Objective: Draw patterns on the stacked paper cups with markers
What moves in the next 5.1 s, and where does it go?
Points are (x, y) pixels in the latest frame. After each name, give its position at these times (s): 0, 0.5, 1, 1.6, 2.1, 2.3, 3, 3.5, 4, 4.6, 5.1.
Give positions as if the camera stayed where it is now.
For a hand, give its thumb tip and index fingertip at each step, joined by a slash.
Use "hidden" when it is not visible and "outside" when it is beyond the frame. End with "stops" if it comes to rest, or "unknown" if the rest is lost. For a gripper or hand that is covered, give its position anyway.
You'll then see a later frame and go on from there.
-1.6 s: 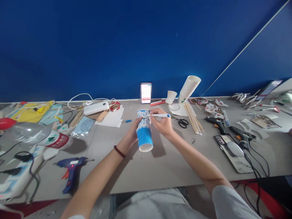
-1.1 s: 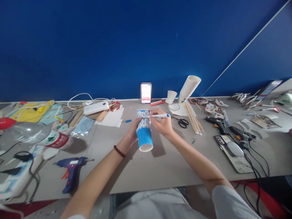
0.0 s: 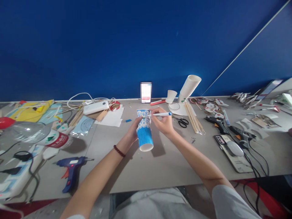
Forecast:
white marker with blue end: (161, 114) (160, 115) (165, 110) (176, 103) (169, 105) (168, 106) (166, 107) (161, 107) (156, 111) (153, 113) (150, 111)
blue marker cap: (128, 120) (128, 120) (128, 120) (128, 120) (128, 120) (128, 120) (129, 116) (130, 114) (139, 114) (139, 115) (136, 114)
left hand: (143, 116)/(148, 119) (144, 116)/(148, 120) (142, 116)/(149, 119) (140, 116)/(149, 118) (149, 123)/(143, 118) (147, 122)/(140, 115) (130, 119)/(132, 120) (133, 115)/(134, 114) (142, 116)/(140, 113) (138, 110)/(141, 103) (141, 113)/(144, 110)
right hand: (153, 116)/(152, 116) (153, 116)/(152, 117) (157, 110)/(157, 110) (168, 101)/(168, 101) (161, 103)/(161, 104) (159, 105)/(158, 105) (160, 105)/(158, 105) (156, 107)/(158, 108) (153, 111)/(152, 111) (149, 113)/(151, 115) (150, 112)/(150, 110)

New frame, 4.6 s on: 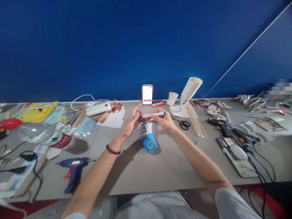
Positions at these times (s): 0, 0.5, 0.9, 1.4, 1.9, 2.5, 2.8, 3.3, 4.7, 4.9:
stacked blue and white paper cups: (147, 134) (147, 134) (147, 134) (147, 134) (147, 134) (147, 134) (147, 134) (147, 134) (142, 136) (143, 137)
white marker with blue end: (154, 115) (151, 113) (132, 111) stops
blue marker cap: (141, 117) (138, 116) (135, 117) (133, 118) (130, 120) stops
white marker with green end: hidden hidden (161, 115) (160, 106) (155, 105) (156, 107) (166, 102) (164, 113) (162, 112) (161, 114)
green marker cap: hidden hidden hidden (162, 116) (156, 113) (152, 121) (145, 116) hidden hidden hidden
left hand: (139, 111)/(142, 105) (143, 115)/(145, 112) (128, 117)/(132, 111) (129, 121)/(131, 114) (148, 119)/(148, 118) (156, 124)/(149, 114) (147, 118)/(143, 111) (139, 121)/(139, 120) (141, 116)/(145, 118) (141, 117)/(146, 119)
right hand: (150, 115)/(153, 117) (151, 114)/(151, 112) (165, 117)/(163, 117) (161, 110)/(158, 109) (155, 108)/(153, 111) (155, 109)/(153, 109) (163, 103)/(161, 105) (157, 110)/(157, 110) (155, 110)/(150, 109) (152, 114)/(152, 113)

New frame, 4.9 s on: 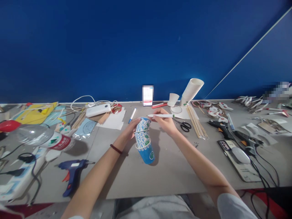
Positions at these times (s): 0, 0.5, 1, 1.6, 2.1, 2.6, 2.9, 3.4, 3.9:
right hand: (153, 116)/(153, 115) (152, 119)/(151, 119) (151, 120)/(150, 119) (152, 120)/(151, 120) (153, 121)/(151, 121) (153, 121)/(152, 121) (154, 120)/(153, 121) stops

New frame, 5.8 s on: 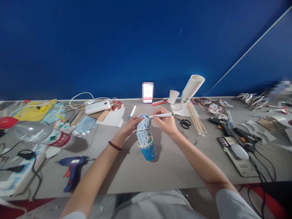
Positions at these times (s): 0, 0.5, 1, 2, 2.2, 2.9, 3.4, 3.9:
left hand: (145, 117)/(143, 121) (145, 118)/(144, 121) (145, 117)/(144, 121) (145, 117)/(144, 121) (145, 117)/(144, 120) (143, 115)/(146, 115) stops
right hand: (154, 117)/(154, 118) (154, 116)/(153, 116) (155, 117)/(154, 117) (156, 116)/(155, 116) (155, 117)/(154, 116) (156, 112)/(156, 113) (155, 113)/(155, 114) (153, 115)/(153, 116)

